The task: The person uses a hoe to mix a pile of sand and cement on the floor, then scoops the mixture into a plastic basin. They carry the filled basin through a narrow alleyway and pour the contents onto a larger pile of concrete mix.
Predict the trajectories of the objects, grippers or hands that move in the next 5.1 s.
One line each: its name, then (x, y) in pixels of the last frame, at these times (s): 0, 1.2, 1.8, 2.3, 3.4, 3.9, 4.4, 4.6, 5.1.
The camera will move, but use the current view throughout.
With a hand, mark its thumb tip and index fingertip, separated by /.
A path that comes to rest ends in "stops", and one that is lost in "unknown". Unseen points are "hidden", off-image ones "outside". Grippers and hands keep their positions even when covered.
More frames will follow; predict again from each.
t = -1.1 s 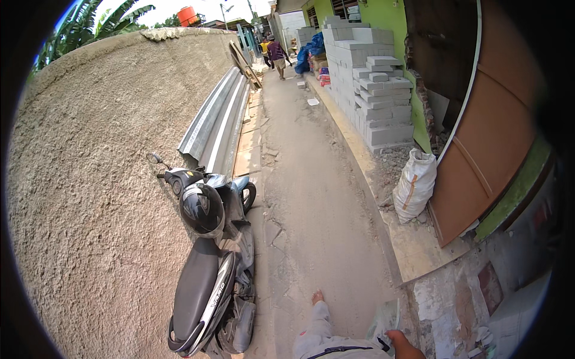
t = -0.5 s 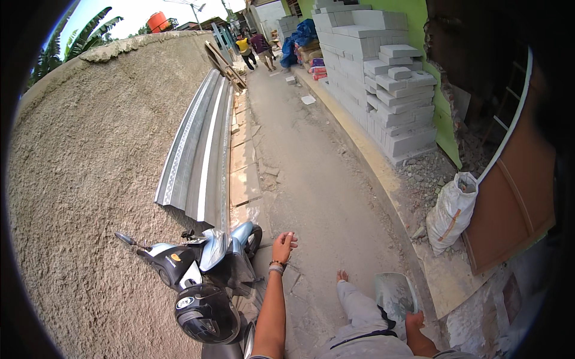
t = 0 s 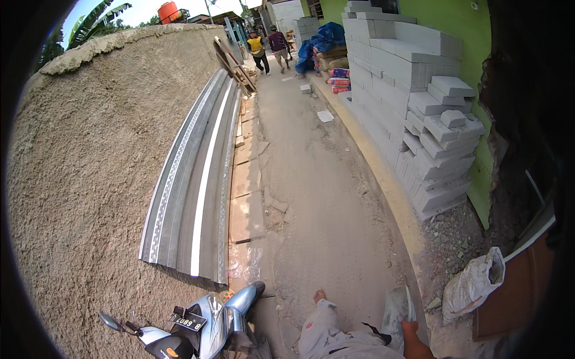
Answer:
empty grey-green plastic basin: (398, 312) (374, 181) (346, 133) (344, 122) hidden hidden hidden hidden hidden
left hand: outside (288, 203)/(286, 209) (282, 99)/(282, 102) (285, 135)/(285, 138) (297, 75)/(297, 78) (278, 93)/(280, 95) (286, 91)/(288, 91) (270, 86)/(268, 89) (271, 78)/(269, 81)
right hand: (402, 321)/(411, 323) (373, 183)/(378, 188) (348, 138)/(353, 142) (340, 124)/(344, 128) (323, 81)/(326, 83) (305, 71)/(307, 73) (286, 72)/(287, 73) (284, 70)/(285, 71) (284, 66)/(285, 67)

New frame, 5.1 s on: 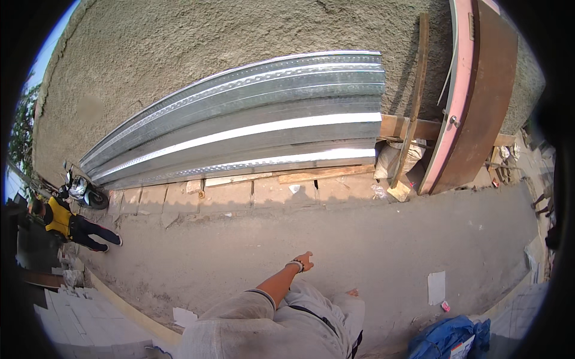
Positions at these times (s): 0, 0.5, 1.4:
left hand: (312, 265)/(309, 255) (349, 294)/(343, 298) (476, 186)/(473, 187)
right hand: (410, 313)/(406, 314) (463, 273)/(458, 276) (505, 236)/(502, 239)

